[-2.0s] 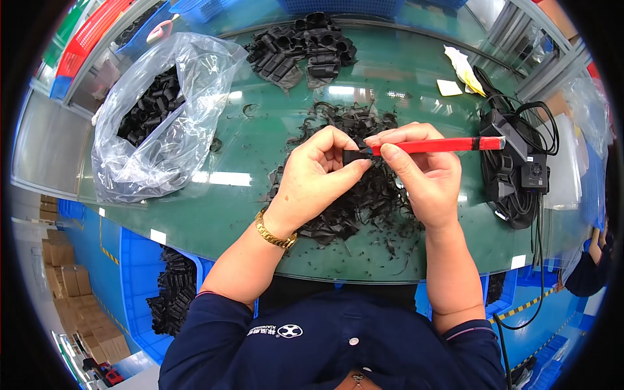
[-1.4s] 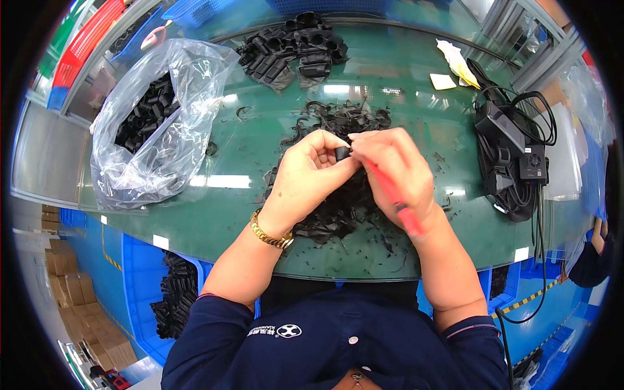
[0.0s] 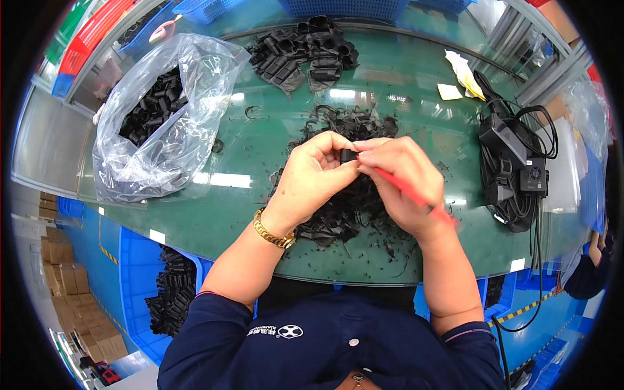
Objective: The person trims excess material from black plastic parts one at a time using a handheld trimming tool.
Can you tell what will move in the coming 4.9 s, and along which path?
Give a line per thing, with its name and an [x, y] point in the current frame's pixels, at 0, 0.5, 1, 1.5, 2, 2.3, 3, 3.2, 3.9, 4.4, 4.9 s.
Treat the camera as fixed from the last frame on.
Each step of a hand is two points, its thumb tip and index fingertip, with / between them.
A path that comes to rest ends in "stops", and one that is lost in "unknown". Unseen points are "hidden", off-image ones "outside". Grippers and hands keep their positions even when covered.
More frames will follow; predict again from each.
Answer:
red trimming knife: [409, 192] [450, 141] [438, 161] [458, 146] [447, 149] [453, 138] [399, 141] [419, 123] [434, 148] [412, 189] [424, 153]
black plastic sleeve part: [348, 156] [359, 165] [357, 166] [362, 171] [357, 160] [365, 165] [350, 153] [178, 79] hidden hidden hidden
black plastic sleeve part: hidden hidden hidden hidden hidden hidden hidden [288, 187] [311, 156] [354, 144] [323, 137]
left hand: [359, 168]/[358, 151] [359, 161]/[364, 148] [360, 164]/[363, 151] [363, 168]/[366, 154] [351, 153]/[362, 143] [357, 156]/[363, 153] [324, 128]/[324, 131] [166, 88]/[191, 79] [310, 158]/[303, 151] [351, 157]/[349, 148] [316, 116]/[324, 125]
right hand: [369, 167]/[368, 154] [408, 141]/[407, 130] [386, 160]/[384, 150] [407, 139]/[408, 128] [401, 147]/[400, 137] [413, 132]/[412, 125] [375, 161]/[370, 167] [390, 145]/[376, 149] [422, 138]/[386, 148] [375, 160]/[375, 148] [381, 169]/[375, 167]

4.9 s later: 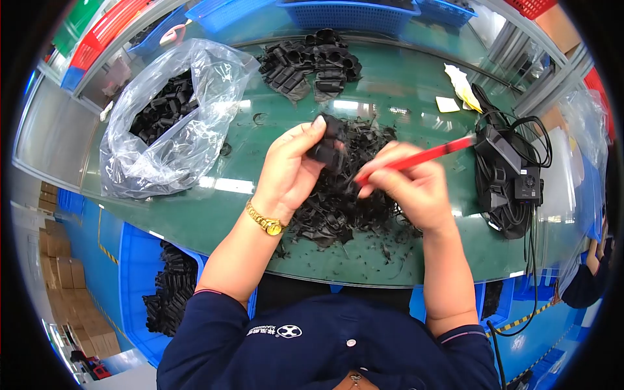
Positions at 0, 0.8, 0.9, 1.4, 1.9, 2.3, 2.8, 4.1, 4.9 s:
red trimming knife: [417, 159] [404, 128] [416, 124] [446, 111] [415, 126] [426, 160] [419, 172] [395, 211] [425, 156]
black plastic sleeve part: [327, 142] [368, 156] [384, 151] [416, 131] [346, 145] [350, 164] [351, 168] [350, 158] [352, 164]
left hand: [321, 124]/[328, 133] [352, 144]/[348, 145] [341, 137]/[337, 139] [346, 165]/[335, 164] [352, 155]/[347, 137] [358, 172]/[353, 163] [356, 177]/[353, 169] [360, 167]/[359, 154] [364, 174]/[356, 162]
right hand: [378, 173]/[372, 170] [380, 150]/[380, 157] [388, 145]/[390, 155] [435, 125]/[429, 139] [389, 145]/[379, 148] [396, 154]/[384, 149] [372, 170]/[371, 157] [365, 176]/[364, 161] [385, 159]/[383, 149]

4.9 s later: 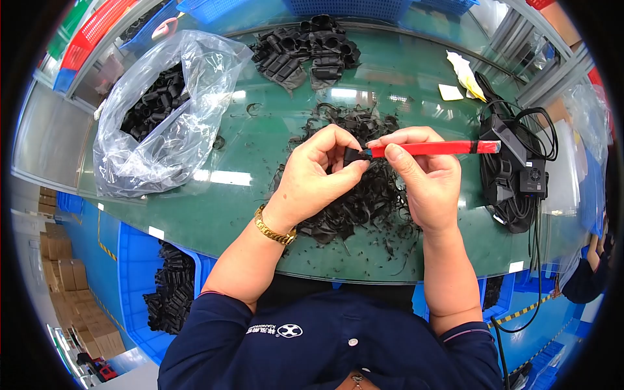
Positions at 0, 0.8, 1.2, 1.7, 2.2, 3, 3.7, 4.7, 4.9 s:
red trimming knife: [433, 148] [433, 135] [480, 120] [446, 132] [417, 145] [417, 152] [442, 125] [447, 143] [455, 126]
black plastic sleeve part: [353, 156] [369, 165] [371, 163] [367, 160] [367, 161] [367, 166] [370, 173] [367, 162] [361, 161]
left hand: [366, 166]/[357, 154] [373, 176]/[372, 143] [372, 176]/[374, 139] [370, 171]/[367, 137] [368, 176]/[370, 141] [371, 179]/[375, 141] [370, 178]/[374, 145] [369, 170]/[364, 145] [363, 165]/[361, 147]
right hand: [389, 151]/[387, 140] [381, 155]/[382, 156] [444, 121]/[439, 129] [397, 145]/[390, 145] [382, 158]/[386, 163] [381, 165]/[386, 164] [406, 136]/[400, 141] [393, 153]/[383, 145] [431, 131]/[397, 138]

